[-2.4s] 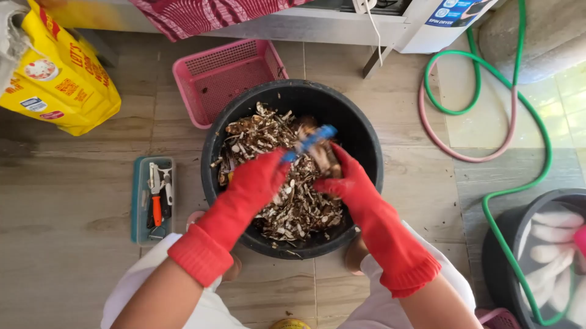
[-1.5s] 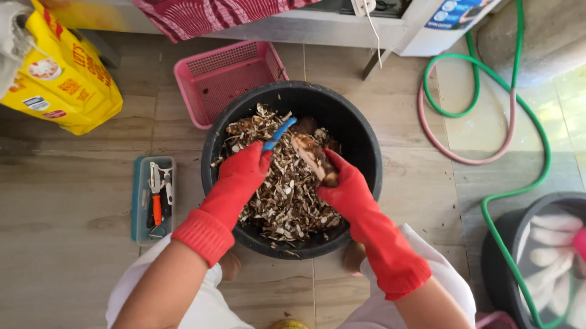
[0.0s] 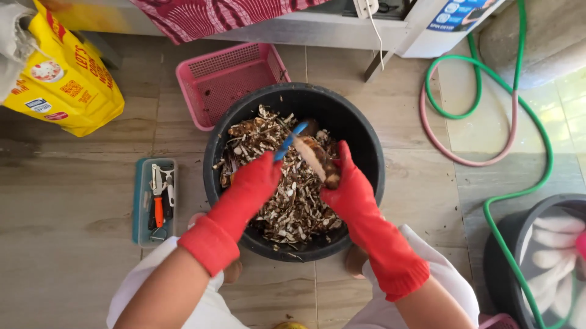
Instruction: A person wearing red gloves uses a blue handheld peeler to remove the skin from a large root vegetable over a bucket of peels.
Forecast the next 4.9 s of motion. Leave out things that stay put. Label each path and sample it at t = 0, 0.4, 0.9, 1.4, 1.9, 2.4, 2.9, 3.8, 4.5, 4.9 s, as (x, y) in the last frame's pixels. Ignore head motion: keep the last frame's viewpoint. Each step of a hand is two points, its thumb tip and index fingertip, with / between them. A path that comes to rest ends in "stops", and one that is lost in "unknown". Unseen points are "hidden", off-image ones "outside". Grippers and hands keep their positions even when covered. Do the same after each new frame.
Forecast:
blue handheld peeler: (287, 144) (312, 162) (290, 142) (285, 146) (282, 148) (266, 129) (321, 173) (277, 134) (303, 155) (311, 165)
large root vegetable: (317, 161) (321, 155) (320, 159) (315, 160) (316, 159) (301, 169) (327, 150) (318, 160) (319, 158) (320, 156)
left hand: (282, 173)/(275, 173) (300, 183)/(292, 177) (288, 170)/(282, 171) (287, 170)/(275, 168) (282, 171)/(272, 173) (286, 138)/(283, 143) (305, 187)/(305, 172) (273, 153)/(269, 148) (291, 174)/(287, 162) (298, 188)/(295, 173)
right hand: (323, 193)/(343, 144) (324, 186)/(346, 137) (331, 189)/(346, 140) (332, 190)/(342, 139) (336, 186)/(340, 139) (304, 204)/(321, 146) (322, 183)/(326, 157) (322, 195)/(327, 162) (324, 189)/(329, 160) (331, 186)/(334, 164)

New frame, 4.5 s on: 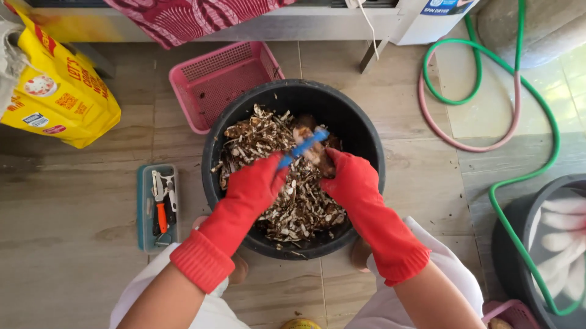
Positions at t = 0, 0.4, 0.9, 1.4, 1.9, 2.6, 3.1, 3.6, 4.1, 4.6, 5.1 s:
blue handheld peeler: (299, 151) (308, 161) (273, 146) (272, 132) (288, 140) (268, 131) (280, 115) (296, 144) (306, 162) stops
large root vegetable: (316, 153) (317, 150) (311, 159) (316, 153) (317, 148) (309, 156) (304, 168) (318, 159) (314, 153) (315, 153) (314, 160)
left hand: (288, 171)/(284, 158) (296, 184)/(292, 170) (269, 157)/(263, 157) (268, 152)/(262, 145) (288, 168)/(284, 159) (270, 147)/(267, 154) (294, 138)/(291, 129) (287, 167)/(284, 156) (291, 177)/(287, 167) (294, 189)/(288, 187) (298, 188)/(287, 188)
right hand: (323, 184)/(326, 154) (330, 180)/(332, 157) (329, 189)/(325, 157) (333, 182)/(329, 151) (327, 177)/(329, 148) (328, 184)/(323, 154) (296, 201)/(290, 173) (314, 193)/(314, 160) (315, 187)/(315, 158) (317, 190)/(318, 160) (315, 195)/(317, 163)

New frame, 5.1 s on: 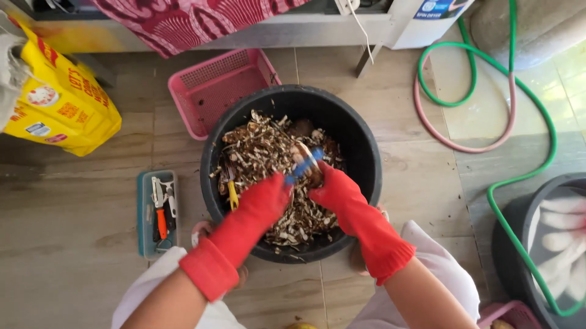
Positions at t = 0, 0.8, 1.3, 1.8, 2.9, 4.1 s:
blue handheld peeler: (301, 168) (270, 152) (267, 144) (284, 154) (248, 124) (276, 166)
large root vegetable: (308, 164) (304, 161) (305, 158) (304, 156) (289, 169) (304, 177)
left hand: (292, 191)/(283, 191) (277, 176)/(264, 177) (267, 167)/(259, 169) (283, 177)/(273, 176) (260, 133)/(258, 136) (272, 174)/(280, 176)
right hand: (310, 197)/(311, 167) (315, 193)/(317, 157) (316, 190)/(318, 151) (300, 190)/(302, 157) (290, 190)/(292, 158) (286, 193)/(295, 169)

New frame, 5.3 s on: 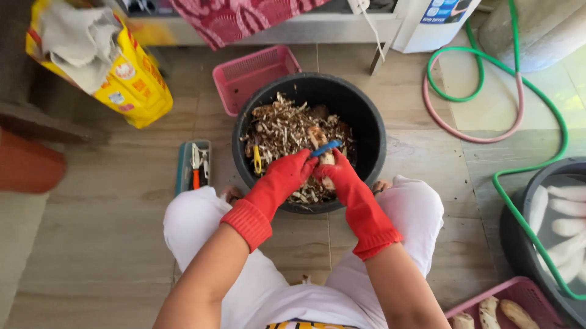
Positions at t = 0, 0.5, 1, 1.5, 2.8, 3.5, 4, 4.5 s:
blue handheld peeler: (321, 151) (300, 96) (294, 127) (293, 150) (297, 158) (282, 155) (288, 156) (284, 160)
large root vegetable: (323, 155) (321, 135) (312, 153) (313, 170) (311, 172) (302, 174) (305, 171) (302, 175)
left hand: (313, 159)/(309, 160) (301, 104)/(294, 113) (289, 135)/(286, 140) (289, 157)/(287, 162) (295, 167)/(293, 173) (280, 163)/(279, 168) (285, 165)/(284, 172) (282, 168)/(281, 172)
right hand: (315, 175)/(316, 153) (307, 141)/(313, 131) (309, 173)/(313, 152) (312, 187)/(314, 172) (310, 188)/(315, 171) (302, 187)/(307, 173) (304, 187)/(310, 172) (307, 191)/(309, 168)

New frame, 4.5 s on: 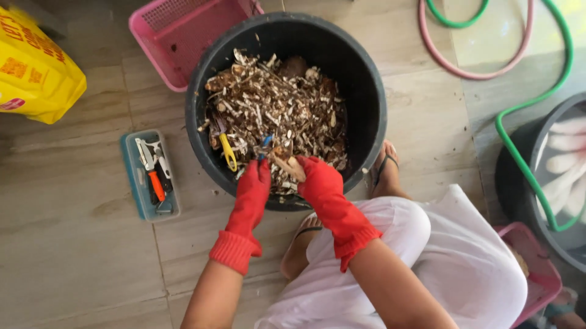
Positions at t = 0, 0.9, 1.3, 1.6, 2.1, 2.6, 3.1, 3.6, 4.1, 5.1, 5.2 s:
blue handheld peeler: (264, 149) (260, 140) (270, 153) (280, 163) (284, 159) (260, 152) (290, 169) (279, 168) (265, 154) (267, 151) (255, 148)
left hand: (264, 163)/(263, 163) (272, 148)/(270, 144) (269, 167)/(261, 163) (280, 176)/(274, 179) (283, 173)/(279, 177) (279, 152)/(271, 144) (285, 185)/(280, 177) (279, 182)/(276, 180) (271, 165)/(271, 167) (267, 161)/(261, 159) (261, 165)/(265, 170)
right hand: (299, 186)/(297, 155) (284, 189)/(286, 172) (291, 194)/(288, 170) (290, 189)/(298, 162) (294, 186)/(301, 159) (296, 191)/(300, 158) (287, 184)/(296, 157) (285, 190)/(296, 157) (290, 190)/(295, 160) stops

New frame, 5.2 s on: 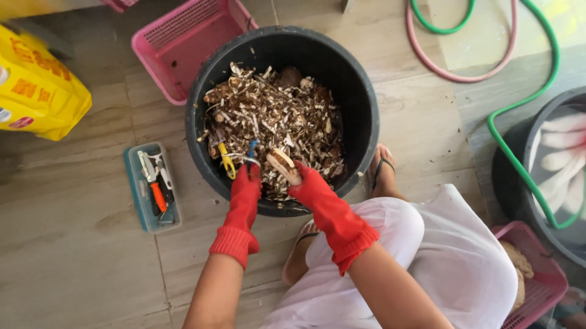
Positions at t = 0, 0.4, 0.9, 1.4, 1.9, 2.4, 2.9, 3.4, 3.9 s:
blue handheld peeler: (252, 154) (291, 174) (280, 168) (263, 151) (259, 153) (260, 153) (245, 153) (277, 152) (258, 154)
large root vegetable: (285, 167) (288, 159) (290, 160) (287, 162) (284, 159) (287, 156) (284, 154) (295, 154) (289, 151)
left hand: (258, 170)/(263, 175) (289, 189)/(288, 177) (279, 186)/(280, 181) (267, 164)/(266, 165) (265, 164)/(265, 167) (266, 166)/(267, 168) (253, 160)/(259, 161) (276, 170)/(274, 163) (259, 166)/(258, 168)
right hand: (289, 192)/(292, 164) (289, 184)/(294, 160) (286, 185)/(297, 157) (294, 188)/(295, 159) (287, 187)/(292, 155) (283, 182)/(293, 151) (286, 181)/(290, 148) (290, 171)/(295, 148) (291, 168)/(293, 145)

